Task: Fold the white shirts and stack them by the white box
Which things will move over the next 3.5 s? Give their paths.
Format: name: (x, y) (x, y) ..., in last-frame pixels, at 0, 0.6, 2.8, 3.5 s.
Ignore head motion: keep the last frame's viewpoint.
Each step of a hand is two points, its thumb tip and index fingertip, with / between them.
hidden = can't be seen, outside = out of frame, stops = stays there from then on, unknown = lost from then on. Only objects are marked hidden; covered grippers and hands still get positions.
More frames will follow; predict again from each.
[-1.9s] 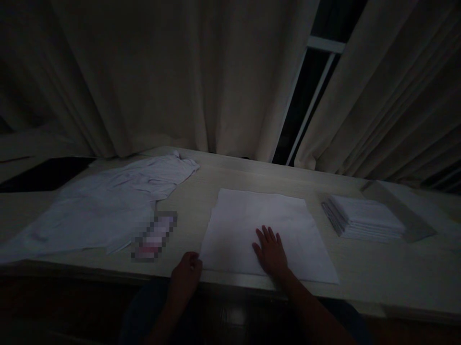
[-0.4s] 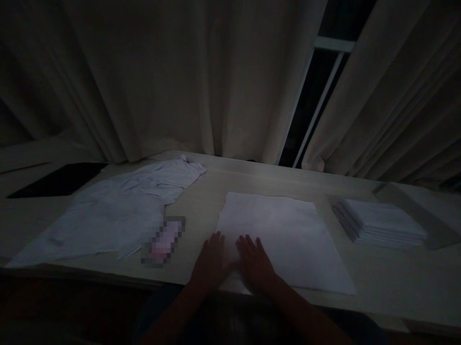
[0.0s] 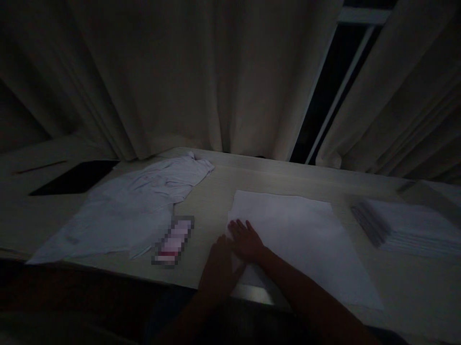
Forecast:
left hand: (241, 265)/(232, 239) (241, 267)/(230, 240) (372, 335)/(383, 309) (369, 337)/(386, 308)
right hand: (228, 242)/(228, 226) (227, 205)/(230, 195) (329, 273)/(332, 254) (314, 211)/(321, 206)

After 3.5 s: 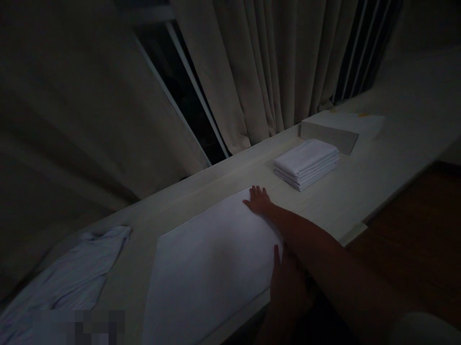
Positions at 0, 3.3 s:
partly folded white shirt: (212, 261) (214, 270)
left hand: (315, 283)/(312, 249) (157, 271)/(157, 276)
right hand: (244, 200)/(251, 190) (266, 201)/(270, 202)

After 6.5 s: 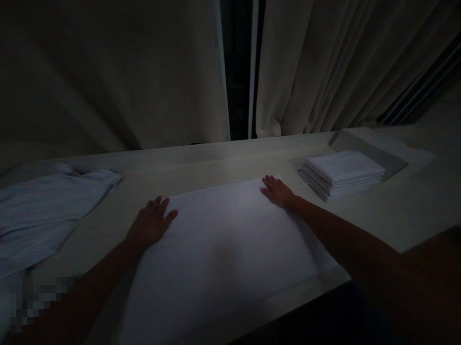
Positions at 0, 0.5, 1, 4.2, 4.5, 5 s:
left hand: (173, 211)/(166, 200) (212, 296)/(208, 260) (182, 298)/(171, 264) unknown
right hand: (262, 189)/(263, 178) (225, 305)/(222, 266) (299, 256)/(297, 229) (323, 247)/(319, 231) (290, 229)/(290, 209) (294, 230)/(293, 209)

